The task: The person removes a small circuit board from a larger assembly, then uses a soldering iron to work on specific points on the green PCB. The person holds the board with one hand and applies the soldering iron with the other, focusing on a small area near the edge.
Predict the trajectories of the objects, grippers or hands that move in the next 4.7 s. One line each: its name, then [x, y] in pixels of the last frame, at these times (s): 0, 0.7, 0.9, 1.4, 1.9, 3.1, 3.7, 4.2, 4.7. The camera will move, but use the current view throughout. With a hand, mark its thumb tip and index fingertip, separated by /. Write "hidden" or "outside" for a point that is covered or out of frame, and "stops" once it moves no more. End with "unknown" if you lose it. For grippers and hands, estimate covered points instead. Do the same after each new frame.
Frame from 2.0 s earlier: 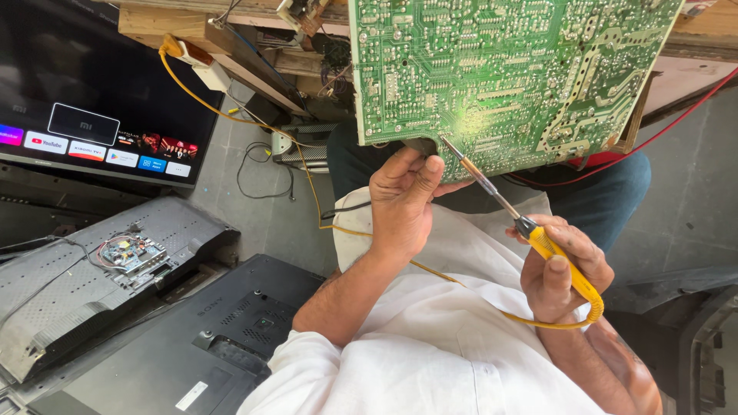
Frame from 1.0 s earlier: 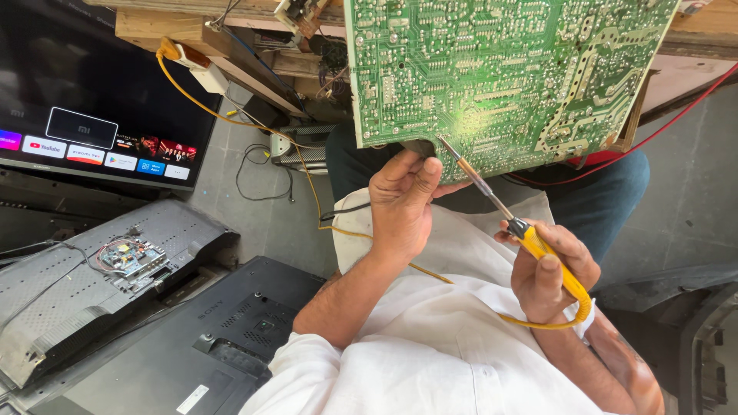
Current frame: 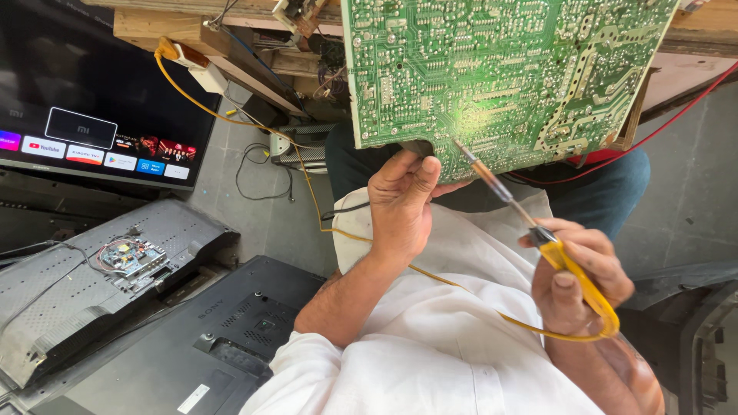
large green circuit board: [502, 73] [504, 69] [504, 69] [504, 69] [503, 69] [501, 69] [503, 67] [503, 67] [425, 41]
yellow soldering iron: [542, 237] [512, 248] [510, 246] [502, 249] [499, 250] [498, 250] [504, 249] [502, 251] [695, 185]
left hand: [431, 164]/[438, 147] [436, 161]/[439, 142] [435, 161]/[438, 141] [436, 163]/[438, 140] [433, 161]/[437, 140] [435, 169]/[434, 138] [434, 164]/[436, 136] [434, 164]/[434, 136] [389, 170]/[393, 151]
right hand: [566, 278]/[569, 246] [505, 273]/[515, 283] [501, 276]/[510, 285] [485, 283]/[493, 289] [484, 281]/[491, 291] [482, 284]/[489, 291] [487, 278]/[495, 287] [492, 280]/[500, 288] [704, 225]/[720, 198]

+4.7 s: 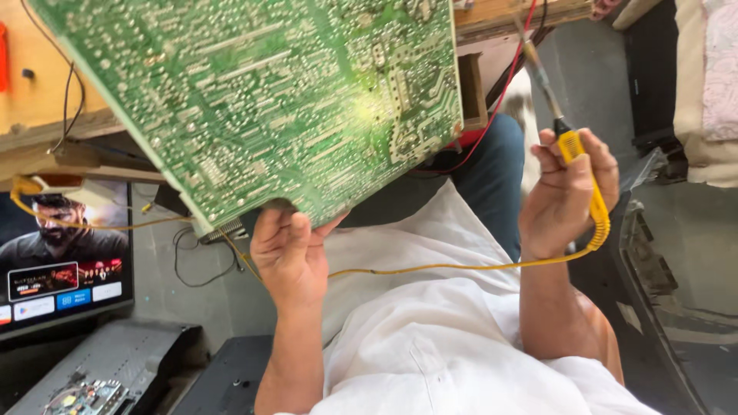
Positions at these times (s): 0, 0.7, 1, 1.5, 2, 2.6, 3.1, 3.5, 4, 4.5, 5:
large green circuit board: [283, 92] [266, 81] [267, 81] [268, 85] [348, 98] [357, 95] stops
yellow soldering iron: [563, 129] [547, 111] [550, 108] [549, 105] [547, 166] [449, 229] [440, 234] [433, 239] [426, 241] stops
left hand: [300, 218]/[298, 199] [294, 225]/[289, 205] [296, 224]/[296, 210] [299, 222]/[296, 199] [327, 207]/[322, 185] [335, 200]/[327, 176] stops
right hand: [584, 159]/[586, 133] [566, 140]/[568, 115] [569, 136]/[570, 112] [570, 131]/[569, 109] [577, 197]/[570, 167] [464, 257]/[467, 239] [454, 259]/[458, 246] [441, 263]/[446, 256] [433, 254]/[433, 263] [442, 268]/[439, 258] [443, 271]/[438, 256]

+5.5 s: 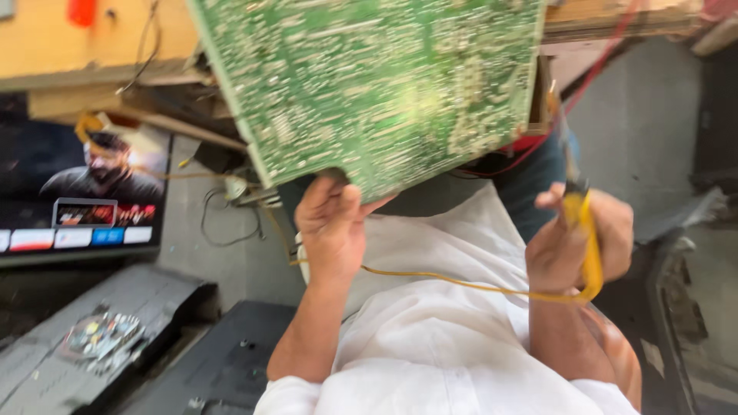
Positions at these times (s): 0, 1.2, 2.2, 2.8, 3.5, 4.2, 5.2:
large green circuit board: [375, 81] [342, 65] [390, 81] [411, 80] stops
yellow soldering iron: [575, 191] [613, 121] [616, 147] [484, 230] [468, 235] [456, 240] [457, 246]
left hand: [352, 191]/[355, 172] [338, 198]/[342, 181] [358, 190]/[360, 175] [370, 185]/[368, 160] stops
right hand: [579, 234]/[586, 205] [635, 154]/[630, 134] [645, 187]/[635, 163] [496, 263]/[502, 246] [476, 267]/[483, 255] [460, 262]/[461, 261] [461, 266]/[467, 268]

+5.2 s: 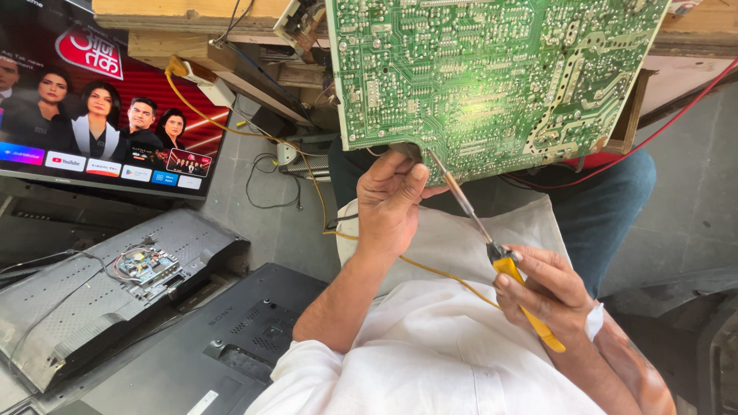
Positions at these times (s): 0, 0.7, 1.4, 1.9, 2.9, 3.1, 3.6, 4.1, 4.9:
large green circuit board: [489, 74] [430, 56] [423, 52] [424, 52] [486, 78] stops
yellow soldering iron: [497, 252] [689, 157] [693, 155] [690, 151] [569, 238] [543, 236] [526, 237] [518, 239] [506, 242]
left hand: [421, 170]/[423, 146] [394, 178]/[402, 165] [392, 181]/[395, 167] [392, 180]/[397, 160] [420, 173]/[425, 149] stops
right hand: [496, 273]/[503, 276] [703, 191]/[709, 178] [706, 192]/[709, 179] [706, 185]/[708, 171] [606, 278]/[605, 245] [563, 275]/[566, 255] [537, 277]/[539, 261] [523, 270]/[527, 261] [499, 270]/[508, 266]

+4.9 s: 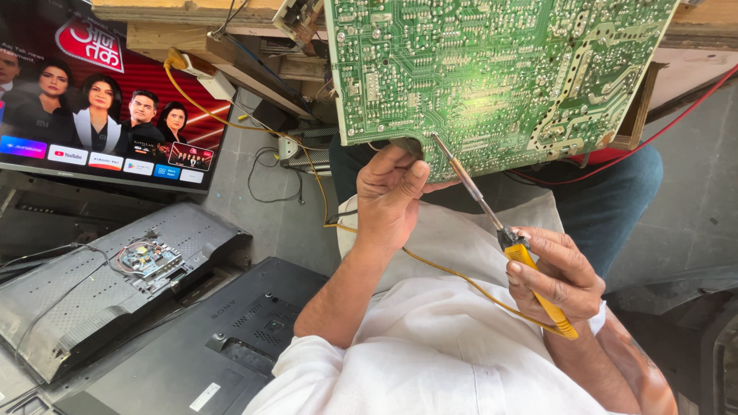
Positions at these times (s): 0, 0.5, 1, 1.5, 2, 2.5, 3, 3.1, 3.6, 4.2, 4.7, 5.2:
large green circuit board: [490, 71] [492, 71] [492, 71] [491, 73] [500, 67] [500, 68] [425, 49] [419, 41] stops
yellow soldering iron: [509, 239] [516, 240] [505, 241] [502, 240] [504, 238] [502, 238] [716, 155] [710, 149] [696, 140] stops
left hand: [421, 168]/[424, 145] [422, 167]/[425, 140] [422, 167]/[427, 143] [421, 166]/[425, 144] [426, 165]/[428, 136] [424, 164]/[422, 137] [391, 171]/[393, 154] [389, 171]/[392, 151] [389, 173]/[389, 156] [388, 175]/[390, 157] stops
right hand: [501, 267]/[510, 263] [511, 272]/[520, 267] [500, 263]/[506, 267] [499, 262]/[502, 269] [502, 258]/[502, 267] [501, 258]/[501, 267] [715, 195]/[732, 178] [712, 190]/[726, 171] [702, 176]/[710, 158] [700, 182]/[706, 166] unknown

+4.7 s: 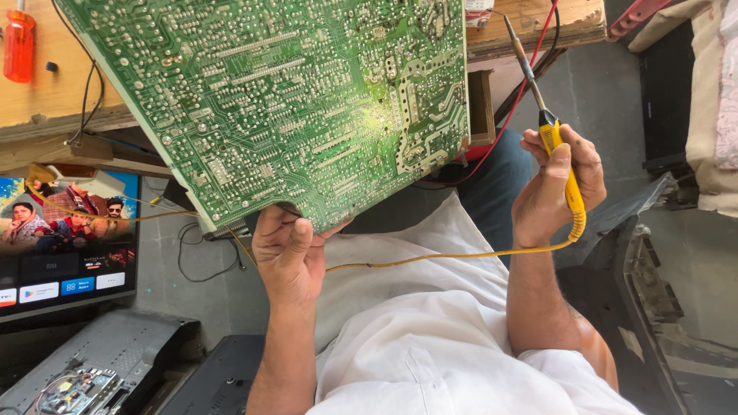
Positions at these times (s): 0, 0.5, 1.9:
large green circuit board: [285, 97] [289, 95] [315, 91]
left hand: [303, 223]/[303, 207] [307, 223]/[306, 207] [320, 217]/[314, 212]

